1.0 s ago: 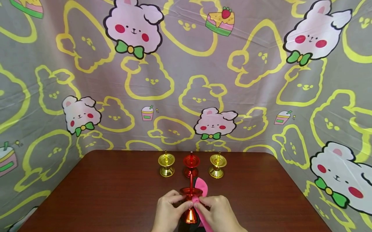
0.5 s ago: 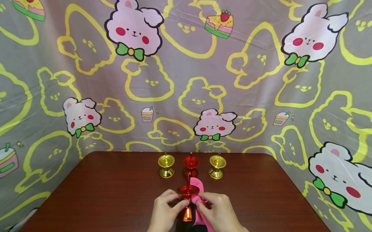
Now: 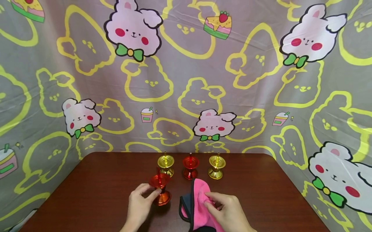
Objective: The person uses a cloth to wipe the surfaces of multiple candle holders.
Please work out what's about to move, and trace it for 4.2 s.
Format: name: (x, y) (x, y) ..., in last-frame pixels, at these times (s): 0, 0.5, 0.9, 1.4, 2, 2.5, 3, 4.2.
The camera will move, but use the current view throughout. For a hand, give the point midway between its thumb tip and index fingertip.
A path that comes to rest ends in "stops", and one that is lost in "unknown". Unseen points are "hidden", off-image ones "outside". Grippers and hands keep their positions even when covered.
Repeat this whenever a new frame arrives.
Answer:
red metallic candle holder: (162, 189) (142, 174) (142, 167) stops
gold metallic candle holder: (166, 166) (166, 166) (166, 166) (166, 166) (166, 166) (166, 166) (166, 166) (179, 212)
left hand: (159, 189) (138, 175) (139, 169) (138, 169) (154, 174) (164, 167) (166, 168) (180, 210)
right hand: (203, 201) (204, 204) (203, 205) (203, 205) (203, 205) (203, 206) (204, 205) (198, 193)

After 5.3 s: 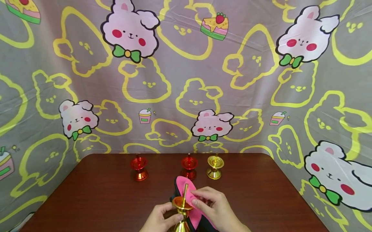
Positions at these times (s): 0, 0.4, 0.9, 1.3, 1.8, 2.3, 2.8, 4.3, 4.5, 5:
gold metallic candle holder: (183, 214) (182, 215) (184, 218) (187, 216) (187, 213) (187, 213) (186, 212) (187, 213) (187, 212) (188, 208)
pink cloth with dark backing: (191, 202) (190, 203) (193, 209) (196, 210) (197, 209) (198, 209) stops
left hand: (184, 212) (183, 215) (184, 220) (187, 216) (189, 214) (190, 215) (188, 218) (188, 216) (189, 214) (191, 214)
right hand: (191, 199) (190, 207) (192, 216) (192, 212) (192, 209) (193, 207) (191, 209) (193, 207) (193, 206) (195, 203)

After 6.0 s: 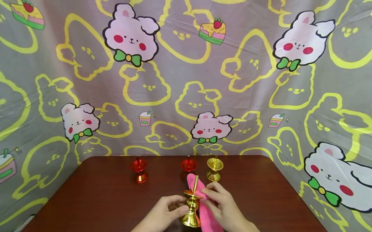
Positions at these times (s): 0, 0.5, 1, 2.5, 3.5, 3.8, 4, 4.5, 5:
gold metallic candle holder: (192, 204) (189, 213) (188, 212) (188, 206) (187, 205) (185, 203) (182, 198) (184, 194) (186, 198)
pink cloth with dark backing: (202, 204) (198, 208) (197, 208) (200, 208) (199, 209) (200, 208) (200, 205) (201, 207) (199, 211)
left hand: (189, 206) (188, 212) (187, 213) (188, 209) (187, 209) (187, 203) (184, 198) (184, 194) (187, 199)

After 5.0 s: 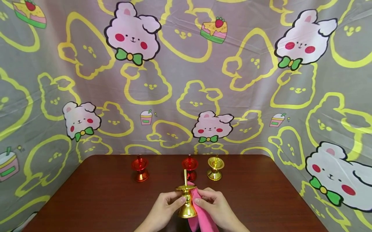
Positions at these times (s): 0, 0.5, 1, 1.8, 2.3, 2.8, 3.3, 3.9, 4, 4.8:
right hand: (194, 197) (194, 198) (193, 204) (194, 199) (192, 199) (193, 196) (197, 199) (196, 202) (195, 201) (192, 200)

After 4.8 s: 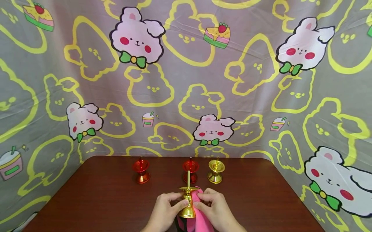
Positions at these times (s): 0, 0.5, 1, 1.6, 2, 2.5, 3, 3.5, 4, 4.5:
left hand: (189, 199) (188, 204) (183, 196) (184, 195) (185, 200) (187, 201) (188, 199) (187, 201) (184, 205) (183, 197)

